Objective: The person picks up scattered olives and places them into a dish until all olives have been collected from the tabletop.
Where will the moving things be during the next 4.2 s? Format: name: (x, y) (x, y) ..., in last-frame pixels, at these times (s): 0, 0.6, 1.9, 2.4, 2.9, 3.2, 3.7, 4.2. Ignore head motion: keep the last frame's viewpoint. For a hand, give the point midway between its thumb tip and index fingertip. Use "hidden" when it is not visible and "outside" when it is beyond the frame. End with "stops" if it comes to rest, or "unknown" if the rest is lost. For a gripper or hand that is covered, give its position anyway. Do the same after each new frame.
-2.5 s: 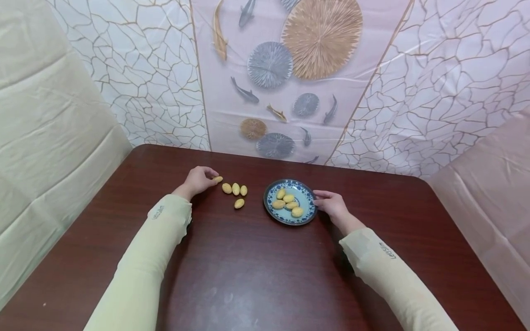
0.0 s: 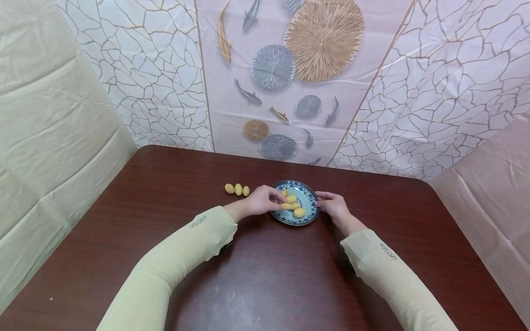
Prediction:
yellow olive: (229, 188) (229, 188) (229, 188) (230, 188) (230, 189) (232, 182) (247, 173) (267, 174)
left hand: (290, 206) (290, 214) (238, 176) (236, 187) (236, 187) (238, 181) (254, 172) (273, 172)

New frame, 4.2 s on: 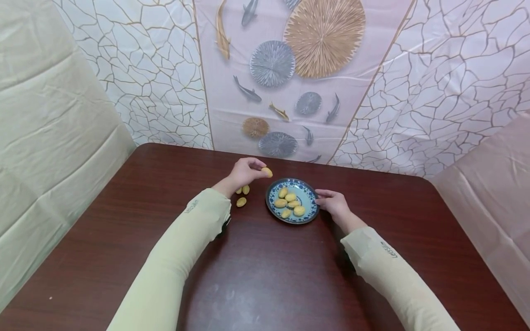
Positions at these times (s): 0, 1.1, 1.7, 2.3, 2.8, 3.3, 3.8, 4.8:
yellow olive: (267, 172) (292, 185) stops
yellow olive: (238, 190) (238, 190) (238, 190) (238, 190) (238, 190) (238, 190) (239, 189) (244, 178)
left hand: (272, 170) (298, 184) (298, 188) (286, 169) (257, 171) (246, 184) (245, 186) (250, 175)

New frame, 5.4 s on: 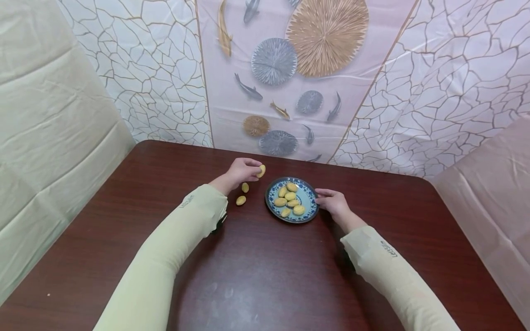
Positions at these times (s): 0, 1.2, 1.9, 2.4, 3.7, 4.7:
yellow olive: (262, 171) (301, 184) (302, 194) stops
left hand: (267, 167) (306, 183) (309, 191) (304, 182) (251, 187) (254, 187)

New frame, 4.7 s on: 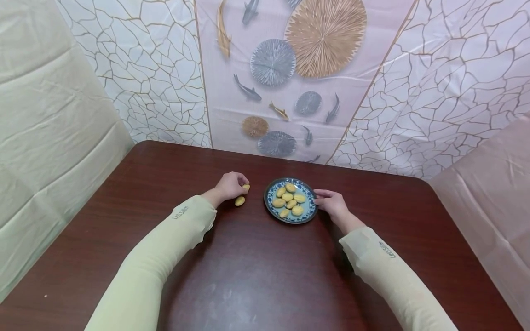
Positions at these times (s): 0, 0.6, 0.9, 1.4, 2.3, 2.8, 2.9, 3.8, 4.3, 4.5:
yellow olive: (246, 188) (258, 178) (271, 178) (292, 188) (307, 204) stops
left hand: (253, 187) (264, 179) (277, 178) (297, 188) (312, 203) (315, 206) (313, 203) (256, 190) (247, 198) (246, 200)

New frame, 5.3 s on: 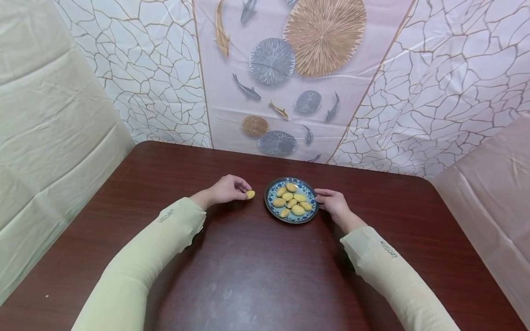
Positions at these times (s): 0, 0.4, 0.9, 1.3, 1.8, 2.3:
yellow olive: (250, 194) (263, 185) (282, 180) (297, 182) (302, 188) (302, 191)
left hand: (255, 194) (268, 185) (287, 180) (301, 181) (306, 187) (308, 190)

